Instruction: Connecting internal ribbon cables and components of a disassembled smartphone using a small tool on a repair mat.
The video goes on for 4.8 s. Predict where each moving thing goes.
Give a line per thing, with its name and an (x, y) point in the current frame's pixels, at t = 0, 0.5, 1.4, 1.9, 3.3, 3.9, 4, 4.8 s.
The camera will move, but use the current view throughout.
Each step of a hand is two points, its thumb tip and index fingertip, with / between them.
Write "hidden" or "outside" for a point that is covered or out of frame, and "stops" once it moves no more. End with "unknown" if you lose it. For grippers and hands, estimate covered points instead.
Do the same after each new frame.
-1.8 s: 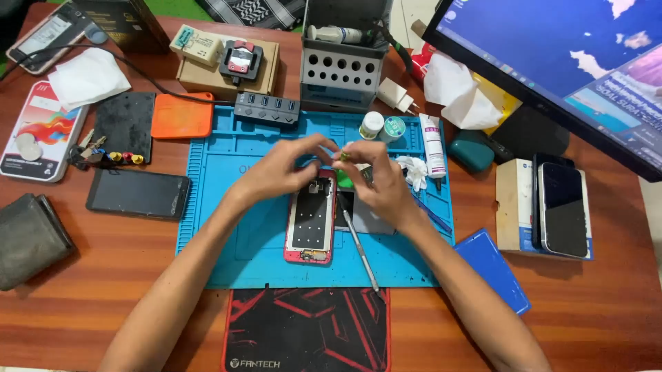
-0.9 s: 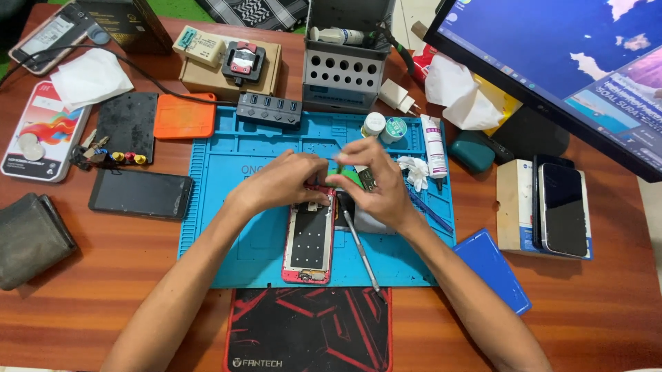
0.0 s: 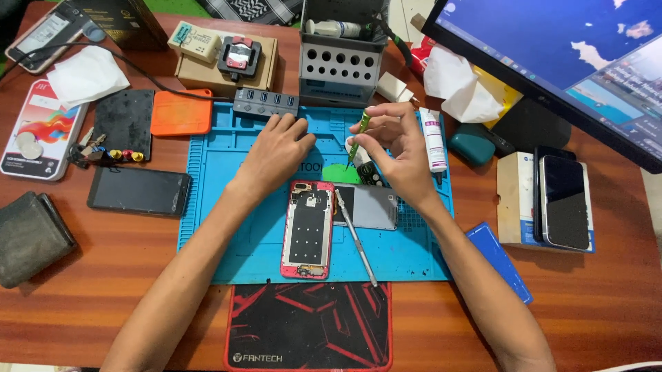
green precision screwdriver: (358, 136) (348, 147) (354, 140) (354, 141) (355, 141) (343, 158) stops
left hand: (307, 144)/(309, 144) (306, 138)/(306, 140) (312, 142)/(311, 141) (311, 145)/(316, 144) (314, 154)/(312, 152) (305, 178)/(300, 171) stops
right hand: (356, 138)/(369, 112) (347, 148)/(356, 121) (354, 140)/(367, 116) (354, 139)/(367, 116) (353, 143)/(368, 119) (343, 163)/(370, 141) (344, 166)/(373, 144) (341, 167)/(368, 142)

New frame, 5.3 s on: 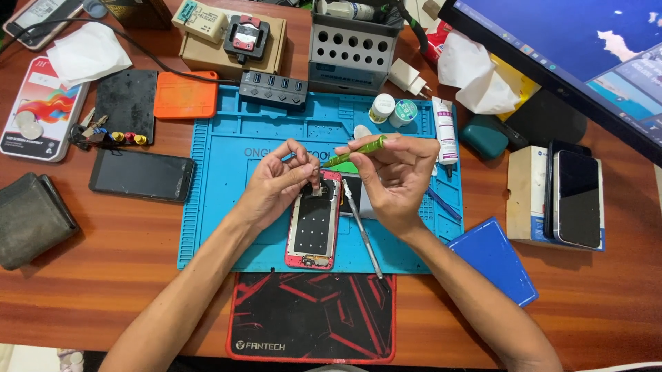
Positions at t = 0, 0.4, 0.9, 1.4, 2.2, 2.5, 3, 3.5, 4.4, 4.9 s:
green precision screwdriver: (355, 152) (352, 153) (337, 158) (336, 158) (337, 162) (340, 155) (335, 161) (334, 156) (337, 149) (335, 157)
left hand: (312, 168)/(302, 162) (319, 170)/(318, 159) (301, 189)/(332, 153) (302, 191)/(330, 159) (291, 163)/(307, 147) (297, 156)/(305, 147) (317, 130)/(314, 134) (316, 126)/(313, 132) (299, 175)/(300, 167) (309, 172)/(309, 168)
right hand: (352, 158)/(388, 140) (349, 155)/(380, 138) (336, 163)/(340, 150) (335, 164)/(342, 151) (336, 164)/(349, 153) (333, 157)/(346, 142) (336, 161)/(343, 152) (334, 157)/(335, 140) (340, 151)/(355, 130) (338, 163)/(355, 146)

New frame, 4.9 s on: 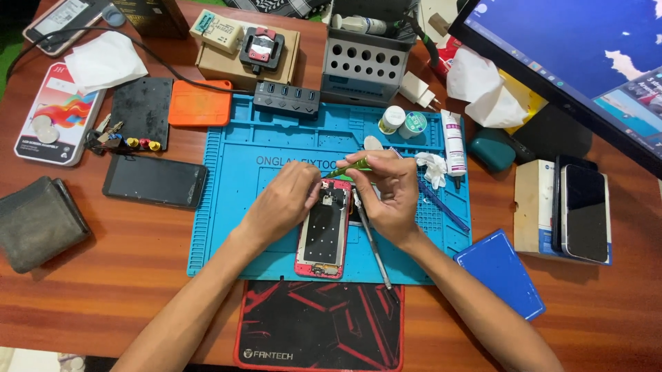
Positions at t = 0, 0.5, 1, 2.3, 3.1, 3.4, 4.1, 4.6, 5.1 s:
green precision screwdriver: (349, 167) (338, 175) (338, 175) (345, 170) (342, 175) (342, 173) (338, 176) (338, 171) (331, 171)
left hand: (320, 182)/(320, 177) (318, 183)/(322, 178) (318, 183)/(322, 180) (314, 181)/(311, 178) (316, 186)/(314, 177) (317, 185)/(316, 177) (313, 182)/(315, 177) (298, 188)/(315, 173) (298, 188)/(316, 171)
right hand: (351, 173)/(369, 158) (338, 181)/(349, 169) (338, 181)/(352, 170) (352, 175)/(368, 162) (346, 183)/(356, 172) (343, 178)/(356, 170) (336, 182)/(343, 177) (342, 177)/(345, 169) (334, 175)/(336, 167)

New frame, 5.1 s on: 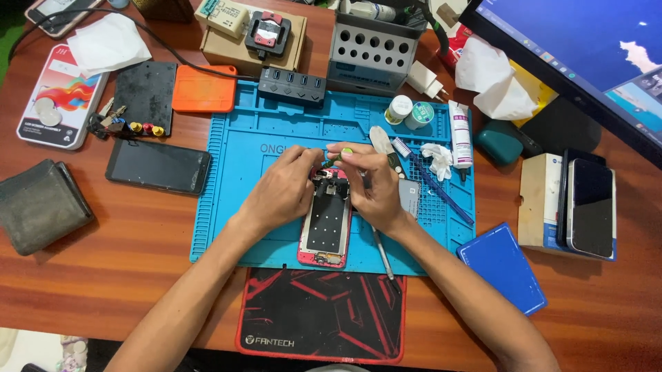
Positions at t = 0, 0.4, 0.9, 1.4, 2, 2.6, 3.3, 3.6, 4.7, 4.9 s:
green precision screwdriver: (337, 158) (322, 152) (336, 145) (338, 148) (351, 137) (347, 146) (342, 151) stops
left hand: (303, 176)/(321, 160) (298, 170)/(318, 148) (310, 171)/(323, 157) (309, 174)/(322, 161) (318, 162)/(321, 164) (309, 163)/(308, 156) (316, 168)/(317, 164) stops
right hand: (340, 163)/(343, 155) (331, 149)/(324, 131) (348, 141)/(354, 123) (343, 143)/(348, 127) (357, 132)/(363, 112) (354, 141)/(361, 122) (350, 154)/(363, 136) (350, 154)/(363, 136) (344, 159)/(353, 148) (346, 158)/(355, 145)

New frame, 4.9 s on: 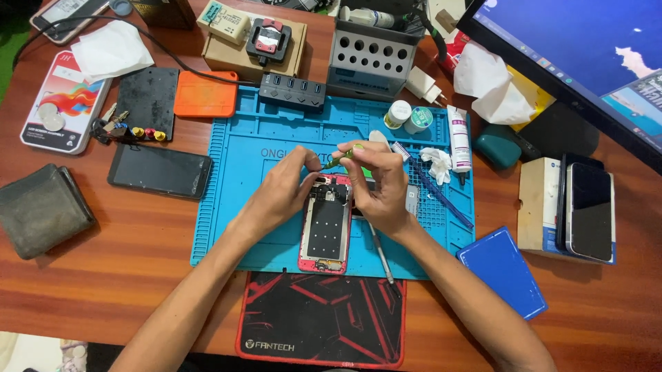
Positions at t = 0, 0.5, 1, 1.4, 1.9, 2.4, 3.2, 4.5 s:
green precision screwdriver: (339, 159) (339, 163) (339, 159) (337, 160) (336, 161) (334, 163) (328, 159) (324, 156)
left hand: (316, 175)/(317, 168) (315, 176)/(310, 169) (306, 174)/(315, 169) (304, 178)/(319, 172) (306, 179)/(318, 177) (307, 178)/(317, 173) (307, 177)/(315, 170) (300, 160)/(309, 159)
right hand: (345, 163)/(354, 150) (339, 168)/(351, 157) (343, 164)/(351, 154) (341, 165)/(347, 155) (339, 167)/(345, 158) (338, 166)/(340, 158) (320, 163)/(327, 147) (319, 155)/(325, 142)

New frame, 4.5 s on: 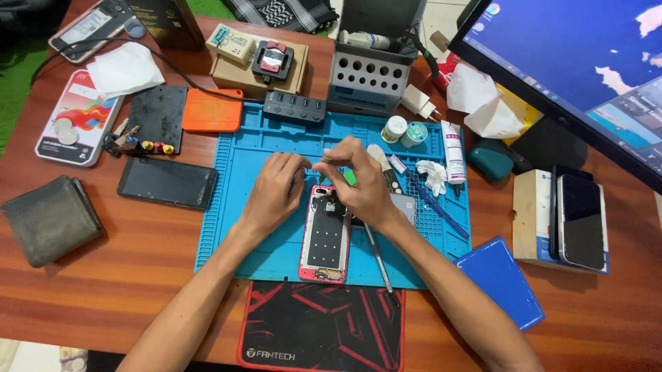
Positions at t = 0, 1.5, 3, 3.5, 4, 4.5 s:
green precision screwdriver: (325, 167) (353, 139) (363, 159) (351, 180) stops
left hand: (302, 171)/(311, 170) (305, 177)/(314, 173) (310, 182)/(317, 179) (323, 199)/(326, 198) (326, 209)/(327, 204) (327, 209)/(328, 205)
right hand: (320, 167)/(326, 154) (341, 151)/(343, 151) (366, 170)/(351, 163) (346, 188)/(345, 175) (347, 185)/(348, 170) (348, 184)/(349, 169)

